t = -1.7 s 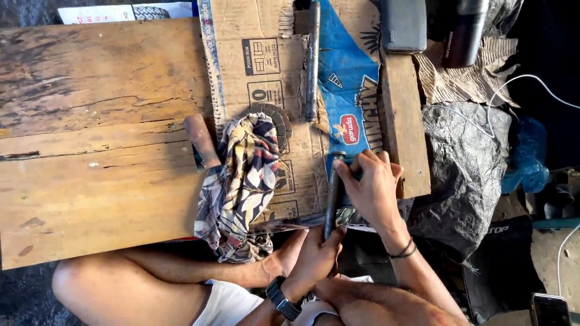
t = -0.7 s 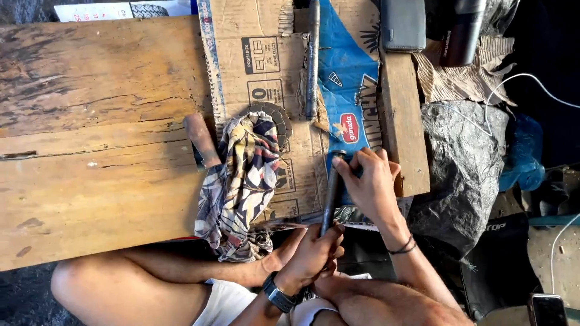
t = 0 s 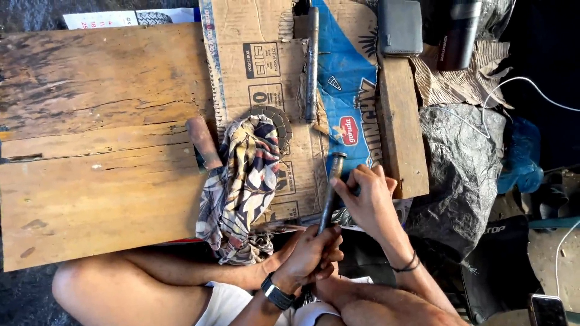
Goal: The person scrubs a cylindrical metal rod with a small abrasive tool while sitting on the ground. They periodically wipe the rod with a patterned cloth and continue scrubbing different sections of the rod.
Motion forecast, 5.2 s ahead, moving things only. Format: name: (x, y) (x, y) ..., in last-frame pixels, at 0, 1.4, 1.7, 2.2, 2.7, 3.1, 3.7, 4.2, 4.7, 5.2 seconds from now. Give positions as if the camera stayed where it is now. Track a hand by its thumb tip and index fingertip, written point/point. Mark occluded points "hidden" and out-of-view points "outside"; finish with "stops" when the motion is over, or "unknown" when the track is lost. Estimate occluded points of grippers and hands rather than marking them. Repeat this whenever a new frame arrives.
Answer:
metal rod with flanged end: (329, 201) (308, 199) (304, 200) (283, 207) (254, 196) (271, 189) (280, 183) (301, 189) (300, 189) (303, 183)
patterned cloth: (240, 187) (240, 187) (240, 187) (240, 187) (235, 186) (244, 198) (253, 196) (265, 213) stops
small green abrasive strip: (353, 189) (359, 191) (359, 184) (359, 174) (360, 163) stops
left hand: (341, 225)/(325, 244) (299, 213)/(311, 239) (295, 214)/(305, 242) (276, 228)/(286, 254) (250, 220)/(266, 246) (274, 220)/(281, 226) (281, 206)/(288, 231) (299, 217)/(307, 253) (288, 221)/(306, 247) (299, 218)/(307, 252)
right hand: (331, 182)/(354, 199) (345, 181)/(332, 160) (333, 190)/(303, 169) (324, 158)/(321, 143) (275, 163)/(278, 171) (312, 173)/(307, 184) (307, 166)/(311, 164) (309, 178)/(297, 181) (303, 178)/(293, 201) (302, 183)/(312, 205)

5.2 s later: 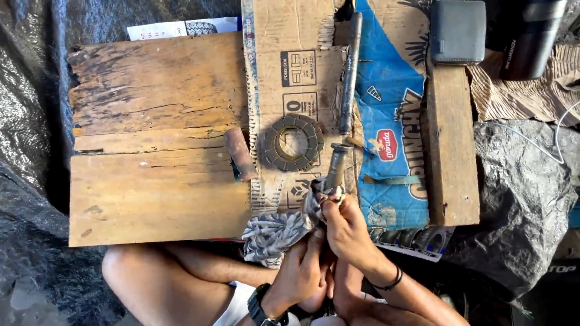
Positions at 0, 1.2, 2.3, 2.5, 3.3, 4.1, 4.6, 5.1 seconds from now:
metal rod with flanged end: (329, 195) (328, 203) (306, 188) (336, 197) (340, 195) (285, 203) (343, 205) (348, 212)
patterned cloth: (290, 225) (292, 222) (258, 214) stops
small green abrasive strip: (391, 180) (391, 180) (405, 175) (407, 173) (373, 198) (309, 182) (390, 185) (387, 189)
left hand: (322, 231)/(327, 266) (326, 234)/(328, 278) (302, 213)/(315, 241) (333, 227)/(341, 254) (338, 218)/(346, 240) (288, 238)/(307, 249) (341, 235)/(346, 238) (342, 239)/(354, 245)
right hand: (326, 196)/(335, 219) (332, 185)/(309, 208) (358, 177)/(359, 156) (400, 181)/(402, 161) (361, 199)/(363, 198) (301, 187)/(295, 186) (375, 178)/(365, 167) (373, 186)/(376, 183)

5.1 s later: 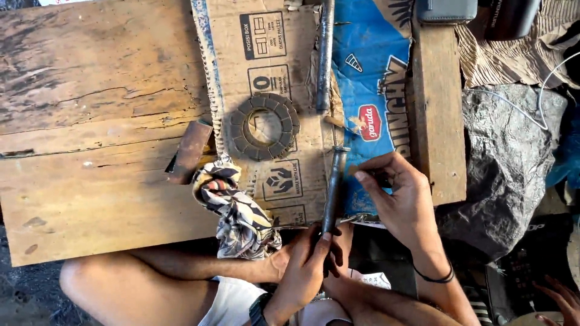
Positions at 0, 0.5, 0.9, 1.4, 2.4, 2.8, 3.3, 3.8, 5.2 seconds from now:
metal rod with flanged end: (332, 201) (326, 201) stops
small green abrasive strip: (373, 177) (359, 181) (355, 181) (359, 181) (351, 176) (352, 180) (352, 179) (379, 171) (355, 185)
left hand: (327, 232)/(340, 235) (320, 223)/(339, 244) (312, 234)/(328, 238) (322, 234)/(335, 236) (320, 224)/(325, 250) (318, 224)/(321, 252) (319, 225)/(323, 252) (312, 221)/(317, 255) (322, 224)/(335, 244)
right hand: (358, 174)/(361, 170) (348, 183)/(347, 171) (346, 187)/(350, 171) (349, 181)/(351, 174) (333, 176)/(344, 178) (331, 183)/(344, 186) (331, 179)/(344, 186) (364, 167)/(359, 156) (343, 180)/(344, 168)

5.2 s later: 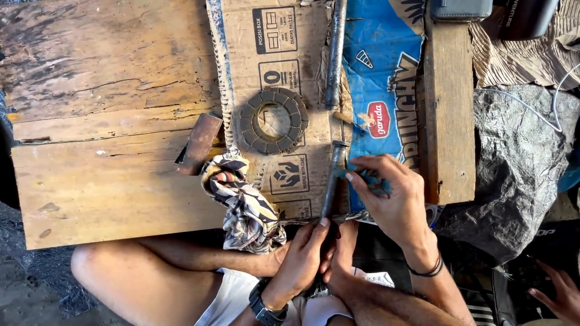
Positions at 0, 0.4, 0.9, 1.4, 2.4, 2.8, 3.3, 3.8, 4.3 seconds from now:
small green abrasive strip: (362, 179) (360, 181) (363, 172) (360, 179) (363, 174) (367, 174) (366, 176) (365, 177) (393, 164)
left hand: (328, 218)/(341, 239) (328, 219)/(338, 241) (329, 219)/(338, 239) (328, 218)/(338, 237) (332, 219)/(335, 241) (331, 219)/(338, 239) (331, 218)/(336, 240) (331, 217)/(334, 243) (329, 218)/(329, 244)
right hand: (350, 174)/(352, 162) (352, 176)/(343, 163) (347, 170)/(349, 166) (342, 175)/(347, 171) (341, 173)/(356, 171) (343, 172)/(351, 175) (341, 175)/(352, 179) (342, 175)/(353, 179) (369, 152)/(373, 152)

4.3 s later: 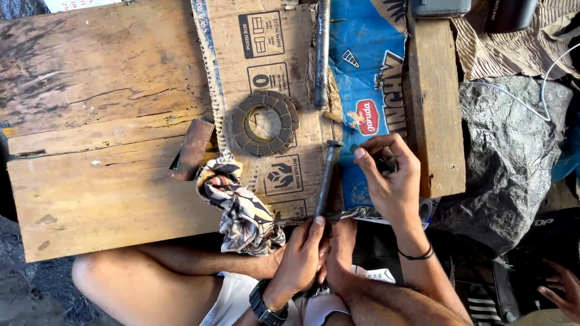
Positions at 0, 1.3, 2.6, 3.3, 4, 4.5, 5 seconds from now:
patterned cloth: (237, 205) (237, 205) (233, 196) (241, 225) (233, 253) (164, 225) (154, 158)
small green abrasive strip: (382, 161) (383, 147) (389, 148) (392, 150) (388, 148) (387, 140) (382, 146)
left hand: (323, 217)/(324, 243) (310, 226)/(323, 257) (271, 213)/(242, 179) (229, 235)/(235, 238) (159, 309)/(192, 281) (18, 200)/(15, 170) (302, 254)/(298, 243)
right hand: (358, 150)/(362, 150) (372, 147)/(374, 129) (379, 147)/(380, 126) (382, 147)/(381, 126) (381, 147)/(381, 126) (386, 161)/(396, 114) (390, 153)/(398, 118)

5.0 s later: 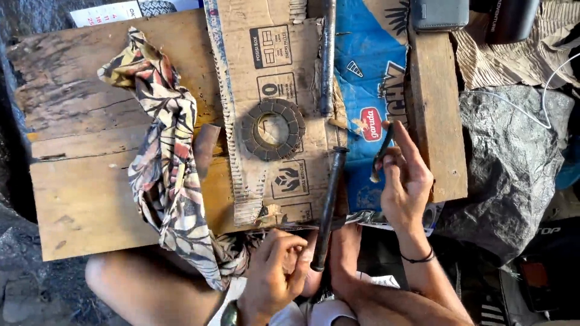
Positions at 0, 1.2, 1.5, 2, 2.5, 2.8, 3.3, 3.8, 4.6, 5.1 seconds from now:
metal rod with flanged end: (329, 208) (324, 201) (318, 202) (308, 203) (303, 200) (301, 200) stops
small green abrasive strip: (383, 151) (371, 183) (367, 187) (349, 176) (335, 176) (327, 179) (335, 175) (316, 198) (313, 203) (308, 221)
left hand: (307, 255)/(303, 245) (319, 227)/(329, 247) (309, 225)/(326, 248) (298, 224)/(319, 239) (295, 223)/(315, 246) (293, 222)/(314, 246) (293, 226)/(312, 246) (295, 230)/(311, 254) (291, 228)/(298, 256) (289, 227)/(295, 255)
right hand: (391, 158)/(398, 124) (350, 177)/(350, 165) (343, 181)/(346, 179) (343, 179)/(336, 177) (325, 182)/(326, 170) (318, 183)/(312, 165) (337, 185)/(309, 165) (331, 207)/(301, 195) (321, 205)/(299, 195) (315, 217)/(294, 209)

